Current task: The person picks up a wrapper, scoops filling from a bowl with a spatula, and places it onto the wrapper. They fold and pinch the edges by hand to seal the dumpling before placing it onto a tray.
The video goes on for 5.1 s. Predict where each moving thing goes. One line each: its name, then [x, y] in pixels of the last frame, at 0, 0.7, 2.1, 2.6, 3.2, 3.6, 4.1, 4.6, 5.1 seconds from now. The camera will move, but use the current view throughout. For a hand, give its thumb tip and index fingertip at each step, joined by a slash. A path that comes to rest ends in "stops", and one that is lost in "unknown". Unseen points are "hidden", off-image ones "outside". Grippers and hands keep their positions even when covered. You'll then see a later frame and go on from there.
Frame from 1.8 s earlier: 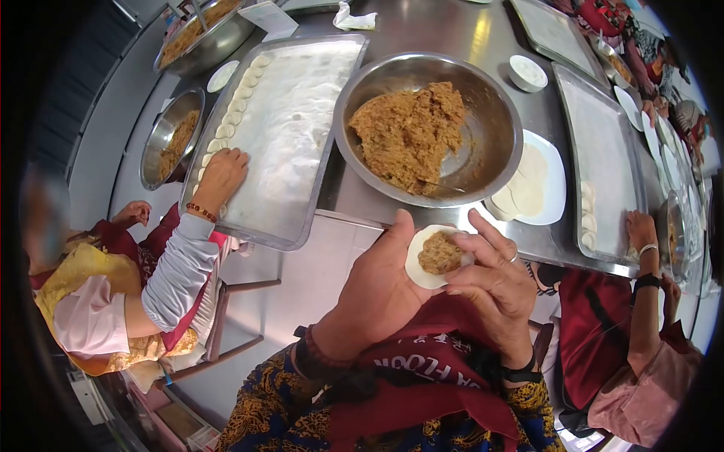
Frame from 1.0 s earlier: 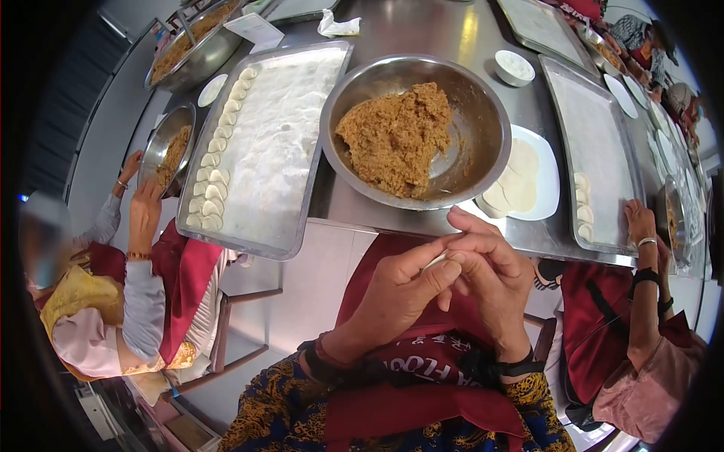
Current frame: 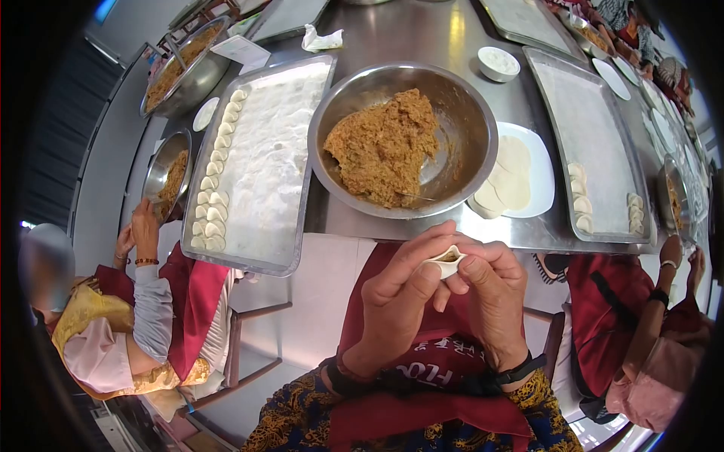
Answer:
white dumpling wrapper with filling: [446, 262] [446, 268] [433, 280] [427, 283] [419, 276] stops
left hand: [428, 268]/[446, 236] [443, 278]/[451, 243] [410, 249]/[453, 253] [408, 244]/[451, 258] [399, 241]/[447, 250] [411, 249]/[443, 249] [398, 240]/[439, 246] stops
right hand: [467, 259]/[459, 247] [461, 267]/[459, 253] [450, 283]/[450, 268] [437, 285]/[433, 264] [431, 280]/[433, 267] [428, 283]/[430, 268] [426, 278]/[425, 268] stops

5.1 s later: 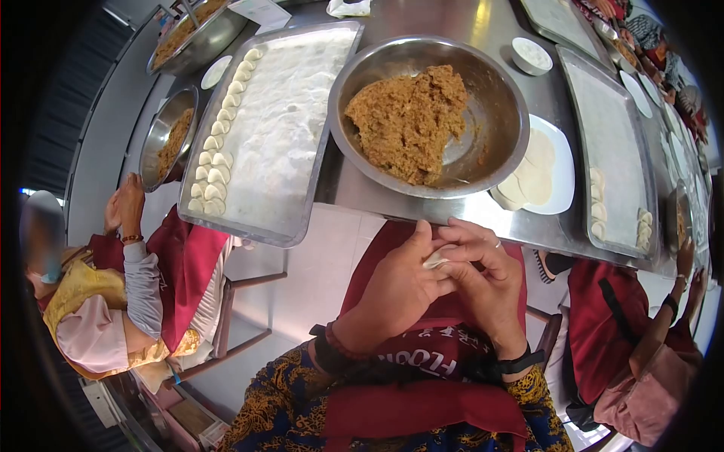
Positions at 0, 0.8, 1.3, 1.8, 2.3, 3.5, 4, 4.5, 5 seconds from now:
white dumpling wrapper with filling: [438, 259] [448, 256] [447, 262] [442, 264] [437, 266] [453, 257] [450, 255] [446, 259] [445, 268]
left hand: [424, 226]/[460, 233] [428, 231]/[460, 238] [411, 225]/[455, 233] [409, 226]/[455, 232] [413, 228]/[457, 234] [430, 243]/[456, 232] [426, 236]/[458, 225] [426, 238]/[460, 227] [415, 231]/[463, 244]
right hand: [446, 264]/[446, 252] [442, 264]/[444, 253] [438, 268]/[433, 252] [438, 269]/[432, 259] [444, 269]/[440, 253] [450, 265]/[449, 243] [451, 270]/[453, 230] [451, 266]/[452, 252] [434, 291]/[430, 279]

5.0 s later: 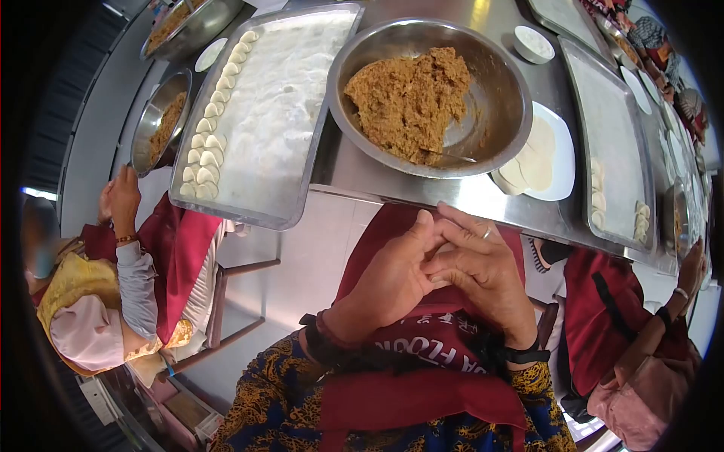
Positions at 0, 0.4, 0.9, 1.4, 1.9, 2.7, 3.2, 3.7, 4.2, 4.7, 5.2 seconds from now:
white dumpling wrapper with filling: [449, 251] [448, 258] [447, 249] [447, 247] [448, 244] [561, 210] [607, 144] [591, 147] stops
left hand: [418, 211]/[466, 225] [410, 207]/[463, 223] [402, 205]/[460, 220] [401, 209]/[453, 212] [403, 207]/[456, 212] [437, 218]/[464, 235] [440, 216]/[461, 234] [452, 209]/[469, 226] unknown
right hand: [437, 274]/[433, 262] [444, 265]/[440, 249] [449, 256]/[447, 239] [447, 261]/[448, 223] [451, 255]/[453, 226] [577, 211]/[572, 202] [614, 139]/[609, 137] [595, 145]/[591, 142] [595, 148]/[589, 142] [563, 139]/[564, 132] [556, 126]/[560, 125]

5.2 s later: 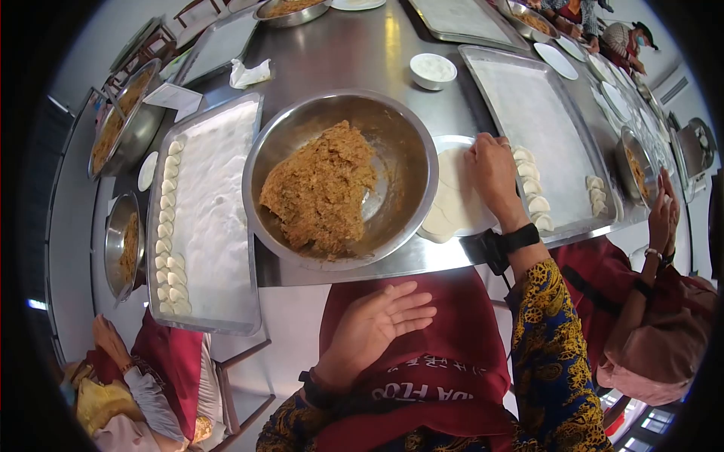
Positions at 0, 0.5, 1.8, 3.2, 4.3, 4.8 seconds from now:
round white dumpling wrapper: [457, 171] [459, 172] [425, 293] [411, 299] [343, 307] [326, 300]
flat metal spatula: [333, 251] [333, 251] [333, 251] [333, 251] [352, 250] [329, 207]
left hand: [386, 288]/[414, 287] [388, 288]/[413, 287] [387, 270]/[433, 262] [370, 275]/[420, 271] [311, 296]/[344, 284] [290, 291]/[322, 277]
right hand: [471, 152]/[476, 149] [470, 157]/[471, 151] [438, 294]/[439, 267] [465, 293]/[466, 288] [355, 262]/[359, 240] [358, 208]/[355, 199]

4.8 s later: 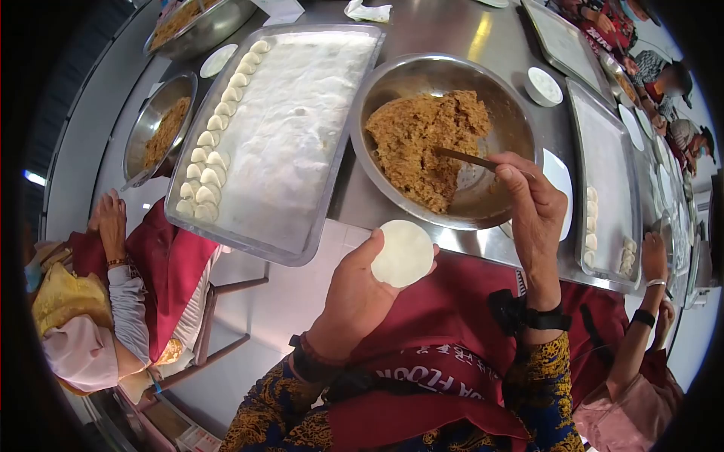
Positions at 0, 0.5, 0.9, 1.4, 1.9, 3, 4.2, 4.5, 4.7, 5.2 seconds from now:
round white dumpling wrapper: [402, 253] [399, 240] [397, 238] [396, 250] [401, 255] [393, 251] [410, 237] [408, 244] stops
flat metal spatula: [471, 159] [459, 192] [464, 198] [462, 227] [425, 286] [446, 268] [471, 210] [443, 256] [435, 276] [440, 286]
left hand: [376, 230]/[410, 228] [368, 216]/[406, 210] [364, 212]/[403, 204] [357, 224]/[403, 215] [352, 229]/[409, 223] [363, 224]/[404, 225] [377, 210]/[411, 206] [375, 212]/[415, 217] [382, 220]/[417, 220] [399, 225]/[410, 218]
right hand: [501, 172]/[494, 163] [482, 190]/[471, 188] [498, 190]/[479, 191] [537, 236]/[510, 227] [429, 351]/[434, 330] [482, 308]/[480, 295] [525, 209]/[511, 207] [474, 288]/[473, 280] [465, 317]/[469, 309] [465, 332]/[466, 324]

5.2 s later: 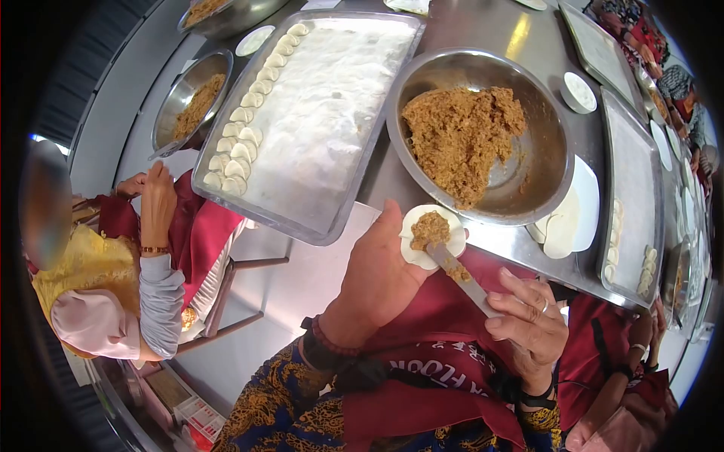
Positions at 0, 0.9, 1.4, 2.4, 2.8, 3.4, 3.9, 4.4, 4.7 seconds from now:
round white dumpling wrapper: [432, 236] [440, 238] [450, 252] [491, 285] [484, 281] [504, 281] [503, 283] [493, 278] [483, 275]
flat metal spatula: [463, 279] [498, 226] [486, 208] [510, 218] [510, 218] [510, 218] [510, 218] hidden hidden
left hand: [429, 213]/[440, 208] [399, 204]/[448, 210] [418, 217]/[458, 225] [510, 302]/[516, 265] [498, 293]/[507, 267] [490, 289]/[508, 260] [490, 289]/[508, 261] [492, 293]/[509, 261] [478, 293]/[497, 262]
right hand: [482, 328]/[484, 321] [527, 267]/[526, 254] [496, 219]/[501, 201] [504, 289]/[508, 282] unknown

